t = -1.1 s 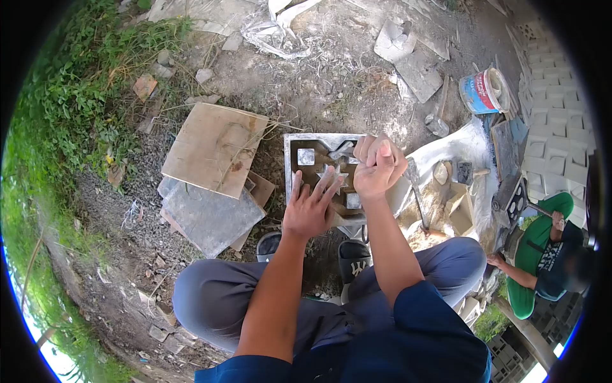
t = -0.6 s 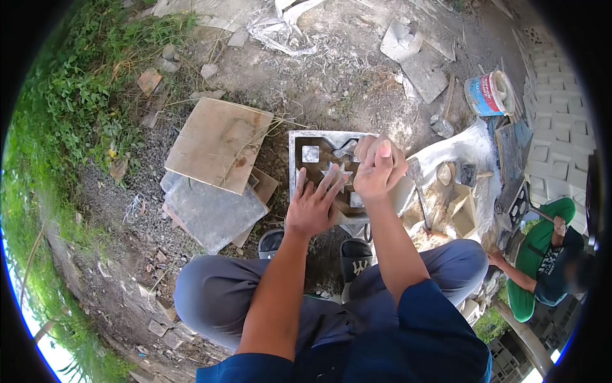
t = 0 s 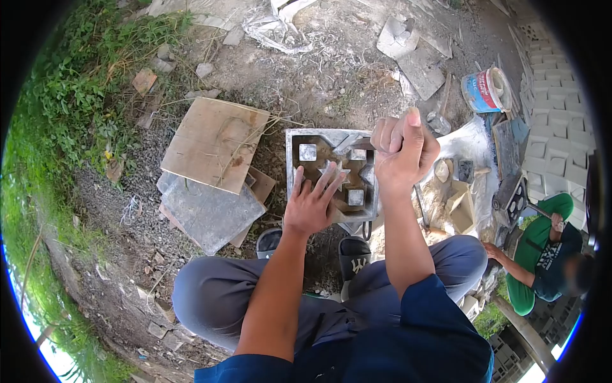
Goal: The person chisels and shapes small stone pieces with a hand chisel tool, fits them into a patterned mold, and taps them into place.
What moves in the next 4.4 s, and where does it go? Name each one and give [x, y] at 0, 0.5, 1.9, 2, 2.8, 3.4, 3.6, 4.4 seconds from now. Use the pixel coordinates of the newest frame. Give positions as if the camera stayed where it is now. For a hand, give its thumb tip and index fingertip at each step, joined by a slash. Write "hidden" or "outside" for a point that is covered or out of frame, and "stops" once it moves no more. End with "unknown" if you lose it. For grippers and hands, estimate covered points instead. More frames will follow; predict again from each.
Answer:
metal chisel-like tamping tool: [356, 143] [346, 147] [359, 148] [354, 148] [360, 148] [371, 146] [370, 143] [358, 146]
right hand: [416, 113]/[395, 150] [370, 107]/[370, 144] [389, 132]/[385, 169] [380, 118]/[376, 157] [388, 119]/[387, 154] [416, 115]/[404, 150] [415, 113]/[403, 146] [406, 116]/[379, 148]

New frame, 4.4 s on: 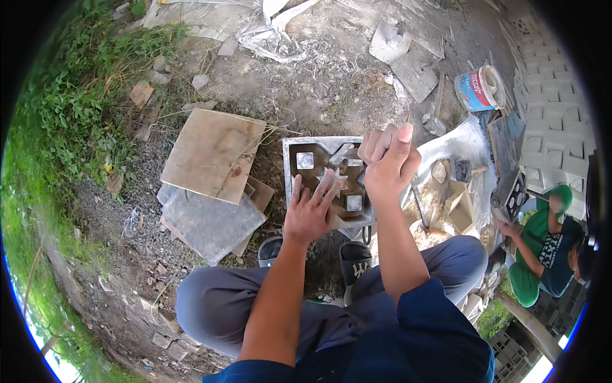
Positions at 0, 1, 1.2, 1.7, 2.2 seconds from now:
metal chisel-like tamping tool: [353, 153] [345, 157] stops
right hand: [399, 122]/[374, 154] [379, 125]/[362, 153] [366, 116]/[358, 149] [368, 118]/[364, 152] [369, 113]/[364, 152]

